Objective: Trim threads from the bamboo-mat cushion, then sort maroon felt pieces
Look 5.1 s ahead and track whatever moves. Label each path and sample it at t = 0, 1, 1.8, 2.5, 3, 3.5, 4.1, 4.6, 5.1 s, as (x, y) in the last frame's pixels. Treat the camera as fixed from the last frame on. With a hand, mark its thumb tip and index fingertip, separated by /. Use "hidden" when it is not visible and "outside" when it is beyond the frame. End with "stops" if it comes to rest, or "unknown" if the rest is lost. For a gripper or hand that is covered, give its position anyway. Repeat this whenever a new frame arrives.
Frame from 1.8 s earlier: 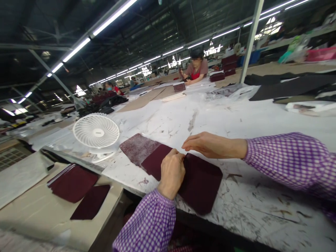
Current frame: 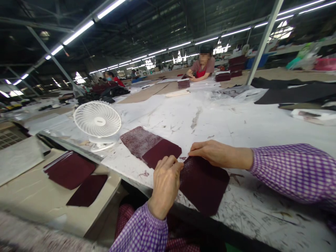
maroon felt piece: (203, 184) (202, 189) (200, 193) (201, 195) (202, 182) (207, 136) (208, 133) stops
maroon felt piece: (161, 152) (161, 152) (161, 152) (161, 152) (161, 152) (164, 150) (177, 165) (191, 181) (193, 176)
left hand: (180, 164)/(184, 169) (170, 171)/(172, 172) (169, 179)/(175, 178) (165, 182)/(171, 186) (168, 175)/(170, 176) (163, 155)/(167, 156) unknown
right hand: (204, 154)/(190, 161) (199, 161)/(181, 166) (196, 166)/(175, 173) (193, 169)/(172, 178) (193, 163)/(182, 155) (204, 133)/(198, 123) (162, 153)/(159, 149) (184, 164)/(174, 147) (193, 155)/(186, 143)

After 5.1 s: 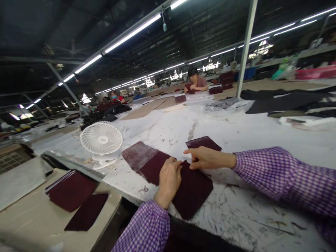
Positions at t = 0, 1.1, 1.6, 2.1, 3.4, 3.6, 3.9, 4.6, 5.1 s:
maroon felt piece: (191, 189) (192, 189) (191, 190) (188, 191) (203, 154) (207, 144) stops
maroon felt piece: (154, 167) (154, 167) (154, 167) (154, 167) (154, 167) (157, 171) (154, 170) (157, 195) (188, 192)
left hand: (180, 166)/(184, 165) (181, 166)/(187, 168) (174, 171)/(180, 174) (166, 178)/(170, 178) (153, 185)/(160, 186) (158, 187)/(164, 187) (152, 177)/(154, 180) (134, 183)/(137, 183) (182, 203)/(183, 200)
right hand: (191, 167)/(183, 155) (193, 158)/(189, 162) (193, 165)/(184, 168) (190, 170)/(173, 173) (193, 143)/(190, 144) (201, 135)/(196, 133) (171, 160)/(170, 163) (166, 155)/(172, 171) (181, 177)/(184, 178)

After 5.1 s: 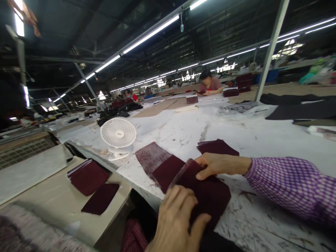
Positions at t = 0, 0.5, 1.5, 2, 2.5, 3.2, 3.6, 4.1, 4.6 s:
maroon felt piece: (203, 192) (202, 192) (205, 192) (204, 192) (206, 192) (204, 193) (200, 194) (198, 197) (199, 194)
left hand: (195, 203)/(196, 199) (189, 167)/(194, 166) (190, 167)/(193, 167) (191, 167)/(196, 169) (191, 167)/(195, 169) (187, 173)/(191, 175) (175, 180)/(180, 181) (173, 183)/(176, 186) (177, 198)/(168, 183)
right hand: (195, 177)/(197, 178) (201, 168)/(204, 169) (199, 163)/(194, 164) (198, 162)/(197, 164) (201, 165)/(193, 166) (201, 168)/(192, 170) (204, 171)/(190, 171) (194, 176)/(176, 180) (189, 177)/(180, 173)

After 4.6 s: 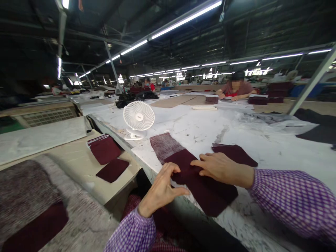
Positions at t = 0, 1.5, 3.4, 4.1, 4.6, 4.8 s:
maroon felt piece: (209, 190) (235, 155) stops
maroon felt piece: (181, 160) (163, 156) (96, 164) (199, 177) (208, 186) (207, 186)
left hand: (188, 187)/(180, 172) (150, 151)/(149, 152) (81, 138)/(81, 143) (216, 193)/(211, 185) (199, 162)/(202, 160) (199, 161)/(202, 163)
right hand: (200, 173)/(192, 167) (185, 167)/(183, 161) (182, 149)/(181, 147) (200, 171)/(191, 153) (209, 171)/(200, 153) (212, 161)/(206, 157)

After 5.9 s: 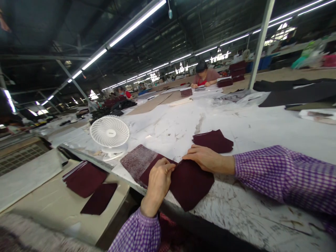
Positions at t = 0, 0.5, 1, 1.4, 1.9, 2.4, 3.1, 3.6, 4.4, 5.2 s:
maroon felt piece: (191, 183) (191, 185) (189, 188) (189, 188) (189, 189) (187, 191) (187, 190) (196, 162) (211, 137) (211, 137)
maroon felt piece: (149, 171) (149, 171) (149, 171) (149, 171) (149, 171) (149, 171) (149, 171) (149, 171) (147, 171) (68, 192)
left hand: (173, 166)/(178, 170) (173, 169)/(176, 170) (165, 175)/(169, 177) (162, 177)/(165, 181) (161, 178)/(164, 182) (158, 179)/(162, 182) (164, 193)/(159, 185) (156, 189)/(160, 189) (146, 174)/(147, 172) (75, 188)/(73, 194)
right hand: (194, 160)/(183, 160) (194, 162)/(179, 166) (188, 166)/(173, 170) (190, 165)/(172, 170) (181, 169)/(169, 172) (185, 172)/(166, 177) (175, 176)/(161, 178) (187, 152)/(185, 149) (165, 164)/(165, 168) (160, 173)/(157, 166)

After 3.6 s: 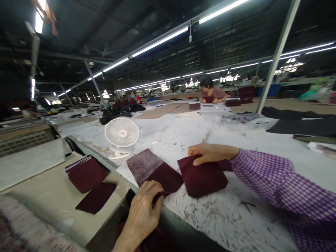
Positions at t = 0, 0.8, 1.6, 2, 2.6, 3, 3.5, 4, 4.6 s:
maroon felt piece: (203, 175) (217, 153) stops
maroon felt piece: (166, 178) (159, 175) (84, 182) (157, 182) (188, 190) (188, 187) (188, 187) (188, 187) (184, 189)
left hand: (160, 195)/(164, 196) (152, 179)/(152, 177) (86, 180)/(82, 186) (176, 190)/(180, 192) (179, 167)/(181, 167) (179, 167)/(183, 167) (179, 168)/(183, 166) (178, 169)/(186, 168) (168, 171)/(173, 174)
right hand: (194, 163)/(192, 160) (172, 172)/(171, 176) (165, 180)/(162, 172) (175, 158)/(173, 164) (184, 173)/(176, 158) (189, 159)/(185, 162) (189, 163)/(188, 165) (191, 160)/(188, 163) (189, 168)/(184, 171)

